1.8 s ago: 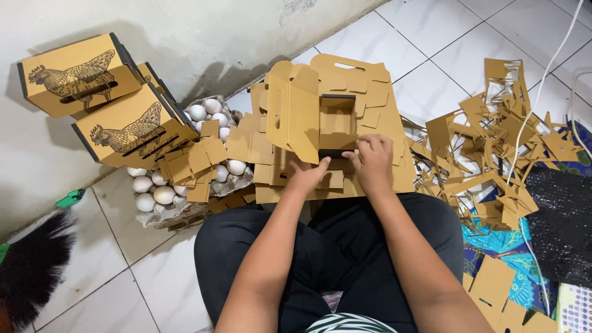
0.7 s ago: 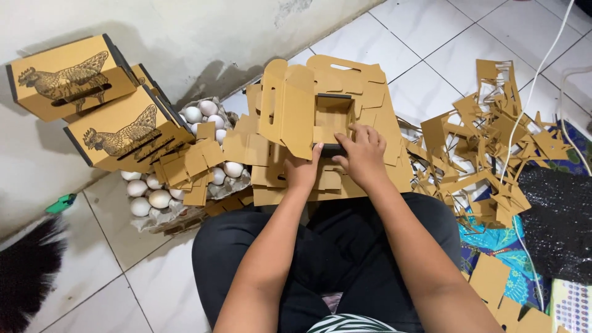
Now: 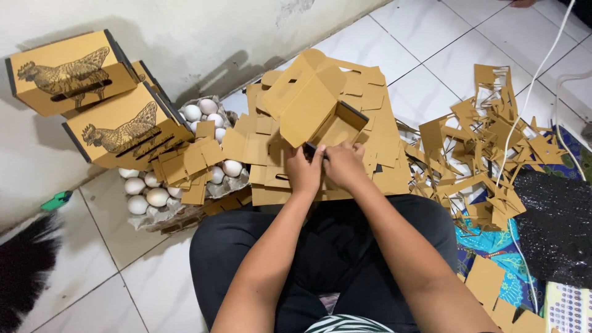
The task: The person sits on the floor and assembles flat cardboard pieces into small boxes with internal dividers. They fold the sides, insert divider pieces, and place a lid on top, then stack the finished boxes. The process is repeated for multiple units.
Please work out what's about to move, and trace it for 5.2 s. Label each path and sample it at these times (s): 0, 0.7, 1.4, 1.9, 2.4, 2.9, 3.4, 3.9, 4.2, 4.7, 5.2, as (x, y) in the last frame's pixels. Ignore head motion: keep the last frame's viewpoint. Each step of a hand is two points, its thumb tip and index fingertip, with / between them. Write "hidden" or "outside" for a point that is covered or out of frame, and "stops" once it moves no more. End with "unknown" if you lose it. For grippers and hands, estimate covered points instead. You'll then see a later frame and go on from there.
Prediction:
cardboard box with hinged lid: (326, 120) (324, 134) (339, 135) (332, 136) (319, 137) (301, 132) (290, 117) stops
bunch of spare cardboard dividers: (204, 153) (204, 153) (204, 153) (204, 153) (204, 153) (204, 153) (204, 152) (209, 138) (211, 134) hidden hidden
left hand: (324, 145)/(312, 151) (300, 137)/(290, 130) (328, 163)/(304, 123) (319, 168)/(298, 131) (298, 149)/(292, 134) (285, 145)/(276, 134) (219, 161)/(215, 172) (214, 154)/(211, 160) (215, 153)/(210, 163) (214, 155)/(203, 162) (190, 169)/(201, 166)
right hand: (324, 163)/(327, 158) (348, 175)/(356, 140) (359, 172)/(368, 140) (345, 171)/(365, 134) (351, 145)/(358, 149) (288, 127)/(289, 123) (211, 162)/(206, 137) (229, 138)/(230, 124) (226, 143)/(233, 128) (269, 146)/(277, 143) (210, 167)/(197, 135)

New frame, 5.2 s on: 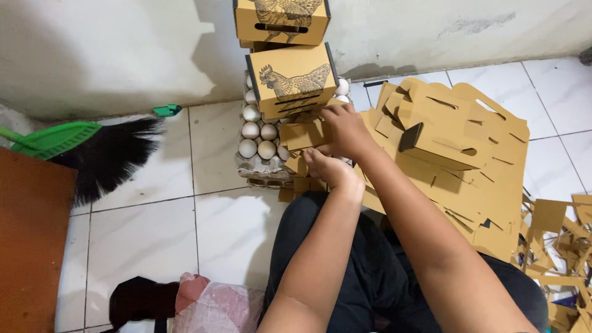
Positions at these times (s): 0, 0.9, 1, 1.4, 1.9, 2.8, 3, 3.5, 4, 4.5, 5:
cardboard box with hinged lid: (442, 141) (442, 141) (442, 141) (442, 141) (442, 141) (442, 141) (442, 141) (447, 156) (459, 172) (450, 168) (450, 168)
long slotted cardboard divider: (305, 135) (340, 130) (342, 130) (343, 127) (353, 128) (320, 136) (335, 134) (377, 144) (424, 173) (452, 181) (433, 178)
bunch of spare cardboard dividers: hidden (357, 124) (367, 122) (381, 131) hidden hidden hidden (364, 141) stops
left hand: (311, 145)/(314, 146) (336, 137)/(334, 138) (338, 136)/(332, 142) (339, 136)/(326, 141) (355, 133)/(350, 137) (322, 135)/(313, 139) (335, 136)/(334, 141) (381, 148)/(366, 146) (422, 183)/(413, 170) (408, 167)/(381, 144) (430, 169)/(424, 169)
right hand: (319, 150)/(322, 117) (362, 137)/(366, 130) (374, 132)/(376, 129) (376, 134)/(384, 126) (366, 136)/(369, 128) (333, 131)/(339, 126) (360, 131)/(368, 124) (455, 176)/(458, 150) (438, 206)/(439, 192) (453, 199)/(457, 198) (456, 185)/(454, 173)

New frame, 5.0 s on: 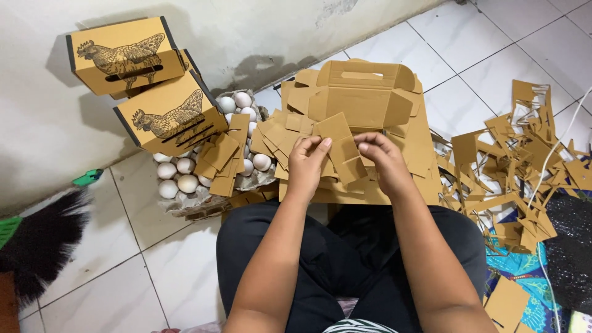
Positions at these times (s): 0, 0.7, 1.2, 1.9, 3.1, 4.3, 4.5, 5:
short slotted cardboard divider: hidden hidden hidden hidden hidden (297, 144) (319, 134) (339, 142)
short slotted cardboard divider: hidden hidden hidden hidden hidden (300, 150) (326, 145) (337, 156)
left hand: (332, 142)/(329, 144) (334, 144)/(330, 146) (332, 145)/(329, 147) (341, 148)/(336, 148) (323, 144)/(324, 148) (298, 146)/(269, 138) (316, 143)/(302, 130) (329, 152)/(325, 138)
right hand: (360, 148)/(356, 137) (353, 141)/(352, 139) (361, 139)/(358, 134) (355, 136)/(354, 135) (374, 155)/(380, 137) (368, 148)/(363, 148) (367, 148)/(364, 147) (360, 158)/(349, 134)

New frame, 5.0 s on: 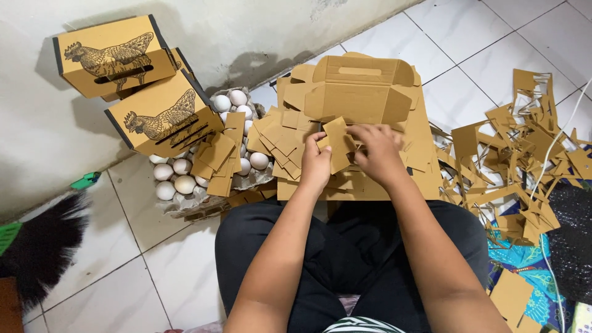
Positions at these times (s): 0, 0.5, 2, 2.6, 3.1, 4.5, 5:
short slotted cardboard divider: (338, 138) (350, 123) (359, 143) (359, 146) (359, 147) hidden hidden
short slotted cardboard divider: (336, 153) (335, 153) (333, 153) (332, 154) (333, 152) (330, 149) (361, 133)
left hand: (327, 149)/(323, 135) (326, 148)/(323, 131) (327, 150)/(324, 130) (326, 150)/(323, 132) (326, 148)/(323, 131) (322, 145)/(320, 130) (315, 136)/(317, 130)
right hand: (359, 153)/(347, 130) (373, 133)/(366, 126) (361, 151)/(358, 132) (360, 154)/(354, 134) (362, 152)/(360, 133) (330, 163)/(342, 138) (369, 126)/(372, 122)

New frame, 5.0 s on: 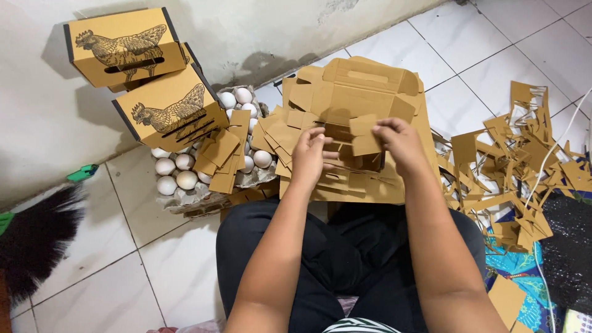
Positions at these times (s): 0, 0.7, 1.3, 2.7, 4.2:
long slotted cardboard divider: (343, 142) (343, 142) (343, 142) (343, 142) (362, 145)
short slotted cardboard divider: (365, 135) (394, 142) (351, 141) (346, 149) (345, 149)
left hand: (320, 136)/(322, 130) (333, 151)/(335, 148) (332, 151)/(337, 146) (332, 153)/(336, 149) (342, 158)/(348, 147)
right hand: (374, 128)/(376, 124) (406, 140)/(405, 140) (356, 137)/(359, 133) (349, 162)/(344, 138) (370, 162)/(364, 142)

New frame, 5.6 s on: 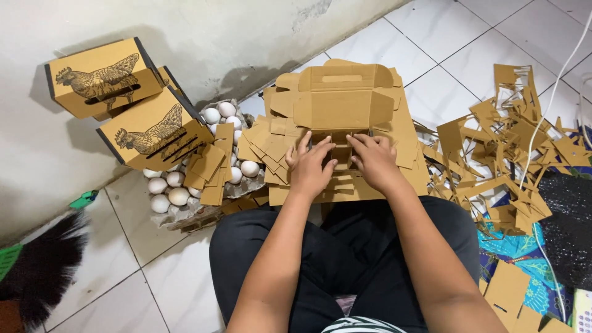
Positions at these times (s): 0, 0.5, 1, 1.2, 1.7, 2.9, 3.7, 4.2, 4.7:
left hand: (334, 162)/(334, 146) (335, 160)/(333, 145) (302, 138)/(296, 119) (302, 139)/(300, 121) (308, 138)/(305, 132) (317, 147)/(309, 123) (312, 144)/(310, 123) stops
right hand: (353, 158)/(350, 140) (356, 156)/(351, 140) (394, 126)/(400, 106) (394, 125)/(393, 111) (385, 126)/(390, 123) (371, 151)/(378, 130) (373, 151)/(381, 129) (382, 149)/(393, 138) (341, 152)/(346, 145)

